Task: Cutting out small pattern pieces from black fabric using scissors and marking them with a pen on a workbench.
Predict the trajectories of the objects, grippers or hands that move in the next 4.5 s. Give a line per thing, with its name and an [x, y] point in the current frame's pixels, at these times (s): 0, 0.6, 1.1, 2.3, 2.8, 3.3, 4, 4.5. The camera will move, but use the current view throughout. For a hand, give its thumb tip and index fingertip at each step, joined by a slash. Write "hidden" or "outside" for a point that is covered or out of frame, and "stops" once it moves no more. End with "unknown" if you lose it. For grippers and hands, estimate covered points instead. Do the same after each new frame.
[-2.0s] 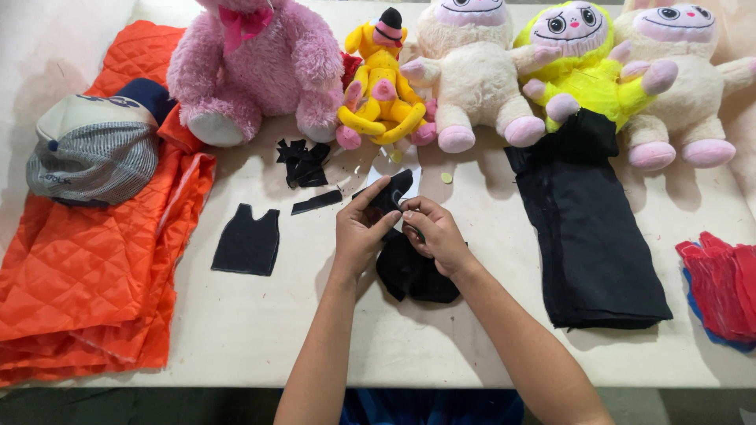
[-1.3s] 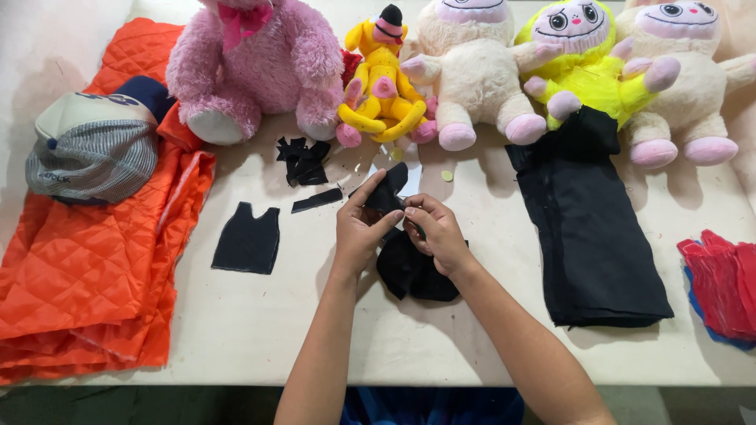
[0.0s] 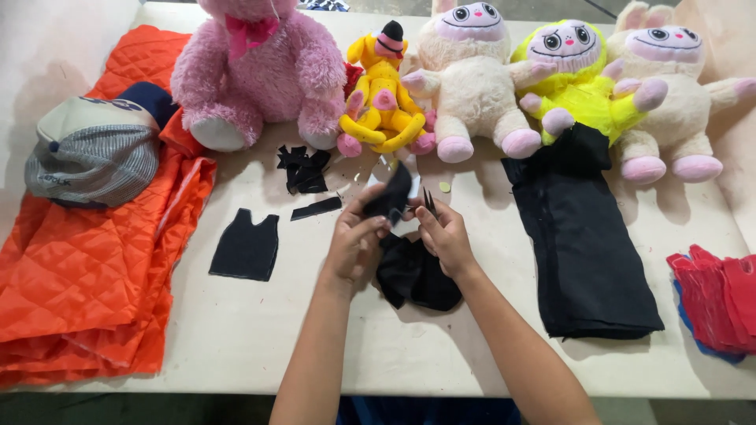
thread snips: [430, 208] [435, 212] [439, 208] [408, 229] [406, 231] [408, 231] [412, 233] [413, 234]
black vest-shaped fabric cutout: [391, 197] [405, 216] [404, 214] [387, 214] [386, 214] [386, 215] [394, 214] [394, 212]
left hand: [387, 218]/[381, 185] [398, 212]/[402, 201] [408, 221]/[406, 201] [393, 216]/[387, 190] [392, 216]/[388, 190] [388, 214]/[385, 191] [397, 213]/[388, 195] [402, 215]/[387, 192]
right hand: [420, 205]/[409, 205] [412, 210]/[421, 217] [414, 208]/[419, 214] [405, 220]/[399, 234] [404, 220]/[399, 235] [404, 219]/[400, 236] [406, 217]/[398, 229] [408, 217]/[405, 231]

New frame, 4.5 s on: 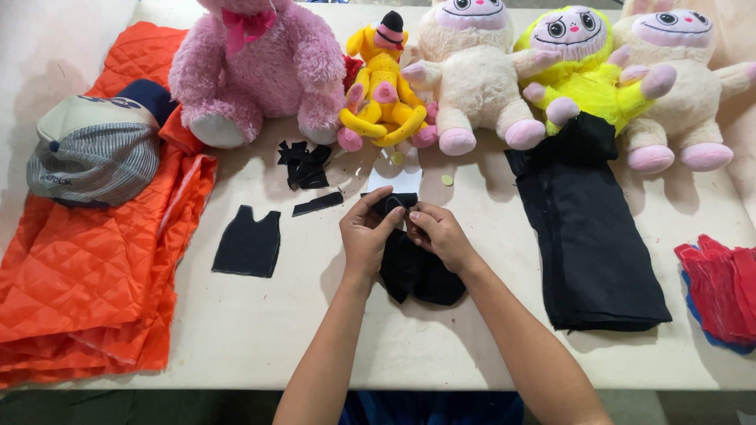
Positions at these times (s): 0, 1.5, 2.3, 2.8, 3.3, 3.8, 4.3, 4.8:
thread snips: [416, 228] [418, 232] [435, 242] [436, 243] [439, 248] [439, 254] [441, 258] [445, 262]
black vest-shaped fabric cutout: [396, 207] [398, 208] [411, 228] [414, 231] [417, 235] [418, 240] [420, 244] [423, 248]
black fabric remnant: [419, 273] [420, 272] [427, 270] [430, 271] [433, 275] [434, 278] stops
left hand: [404, 210]/[388, 186] [407, 223]/[395, 186] [416, 249]/[417, 211] [420, 255]/[423, 217] [418, 262]/[424, 225] [416, 267]/[425, 231] [417, 274]/[429, 234] [413, 280]/[429, 241]
right hand: [410, 211]/[407, 226] [409, 210]/[410, 227] [420, 229]/[425, 246] [423, 234]/[430, 251] [426, 242]/[432, 257] [426, 248]/[435, 263] [427, 252]/[437, 266] [429, 259]/[438, 270]

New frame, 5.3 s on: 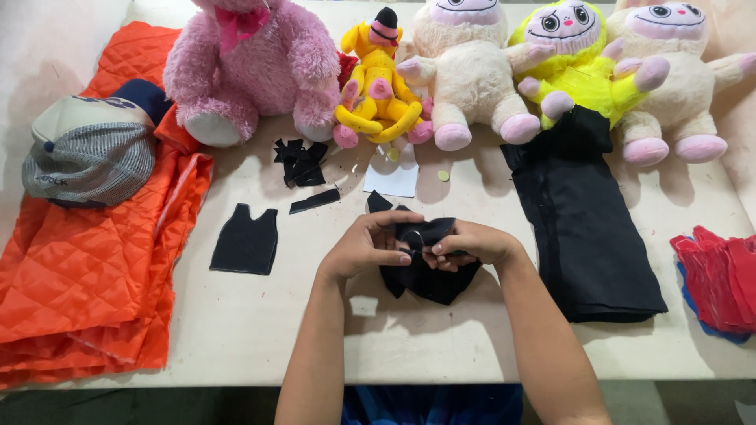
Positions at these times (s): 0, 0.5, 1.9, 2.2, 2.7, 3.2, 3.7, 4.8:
thread snips: [445, 254] [446, 200] [439, 213] [441, 197] [452, 194] [442, 194] [431, 205] [450, 194]
black vest-shaped fabric cutout: [423, 234] [421, 216] [414, 230] [407, 217] [413, 241] [413, 244] [409, 240] [403, 219]
left hand: [414, 262]/[423, 212] [425, 256]/[429, 216] [432, 229]/[429, 219] [390, 193]/[399, 213] [405, 212]/[423, 221] [413, 221]/[421, 217] [416, 244]/[414, 209] [385, 196]/[396, 193]
right hand: [432, 253]/[432, 266] [430, 202]/[436, 214] [433, 224]/[422, 221] [427, 211]/[418, 191] [440, 203]/[434, 199] [429, 194]/[419, 202] [424, 208]/[411, 215] [429, 209]/[429, 200]

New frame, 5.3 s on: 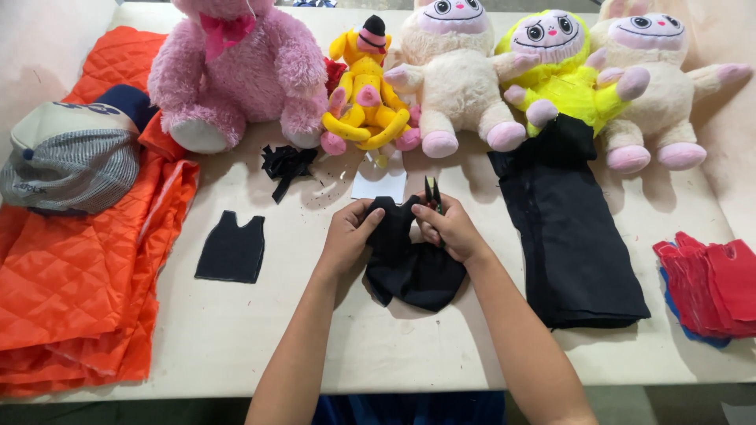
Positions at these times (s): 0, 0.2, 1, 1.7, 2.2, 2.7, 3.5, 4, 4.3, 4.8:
thread snips: [433, 198] [429, 204] [289, 218] [262, 224] [262, 223] [281, 215] [281, 213] [281, 213] [281, 213] [452, 192]
black vest-shaped fabric cutout: [392, 227] [390, 223] [250, 244] [232, 252] [235, 251] [237, 241] [231, 246] [231, 245] [230, 244] [228, 250]
left hand: [382, 209]/[389, 207] [376, 204]/[384, 204] [238, 222]/[238, 222] [213, 235]/[215, 232] [223, 229]/[218, 225] [256, 242]/[233, 215] [266, 248]/[250, 221] [262, 242]/[249, 221] [259, 242]/[248, 218] [397, 262]/[383, 251]
right hand: [413, 206]/[411, 203] [406, 213]/[409, 209] [270, 226]/[274, 220] [255, 239]/[259, 239] [255, 238]/[260, 231] [270, 224]/[271, 222] [270, 222]/[272, 222] [271, 223]/[273, 221] [267, 226]/[267, 224] [442, 177]/[437, 177]

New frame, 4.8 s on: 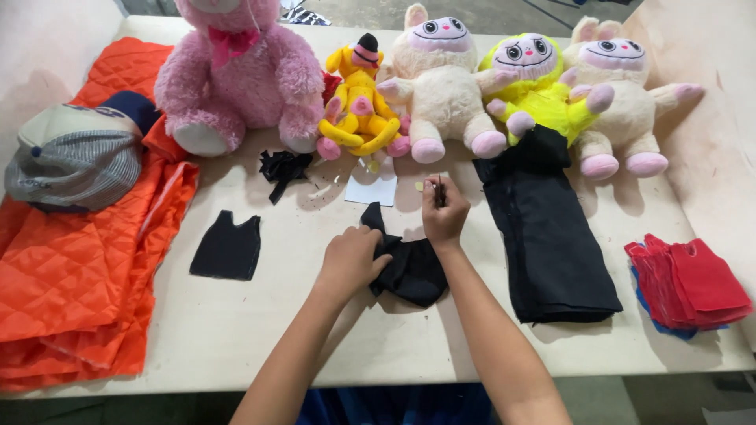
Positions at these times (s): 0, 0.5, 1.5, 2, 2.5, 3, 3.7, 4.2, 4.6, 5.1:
thread snips: [441, 194] [419, 204] [427, 201] [427, 203] [414, 205] [436, 193] [442, 263] [459, 263] [503, 249] [436, 247]
black fabric remnant: [410, 268] [398, 245] [399, 240] [402, 240] [406, 249] [413, 243] [373, 257] [375, 276] [406, 259] [387, 274]
left hand: [389, 259]/[376, 250] [373, 215]/[377, 205] [369, 213]/[368, 191] [369, 207]/[364, 183] [391, 228]/[388, 209] [402, 239]/[393, 202] [352, 207]/[362, 210] [356, 276]/[337, 263] [399, 301]/[384, 248] [350, 268]/[340, 257]
right hand: [431, 180]/[426, 180] [402, 197]/[394, 195] [403, 210]/[407, 203] [399, 213]/[400, 206] [394, 214]/[392, 196] [412, 193]/[415, 193] [423, 255]/[425, 261] [437, 252]/[448, 238] [480, 235]/[503, 217] [421, 251]/[431, 243]

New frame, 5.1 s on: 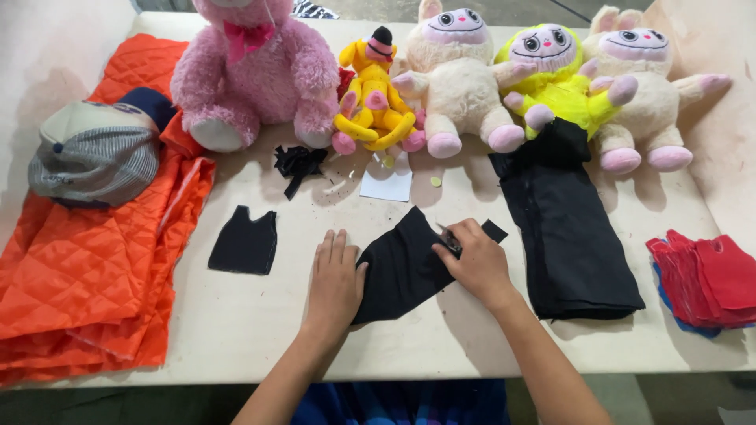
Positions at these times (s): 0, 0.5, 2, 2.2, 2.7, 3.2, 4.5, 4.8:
thread snips: [451, 242] [443, 243] [481, 275] [484, 265] [492, 261] [479, 210] [493, 222] [493, 222]
black fabric remnant: [402, 269] [406, 257] [409, 264] [387, 255] [387, 254] [392, 261] stops
left hand: [365, 264]/[355, 253] [384, 277]/[382, 248] [362, 261]/[361, 254] [339, 251]/[331, 223] [364, 285]/[361, 283] [384, 286]/[358, 236] [378, 185]/[361, 178] [386, 178]/[372, 179]
right hand: [436, 247]/[446, 238] [441, 253]/[451, 242] [476, 287]/[479, 277] [477, 278]/[479, 267] [485, 275]/[481, 271] [472, 230]/[488, 196] [390, 173]/[387, 164] [402, 157]/[400, 161]

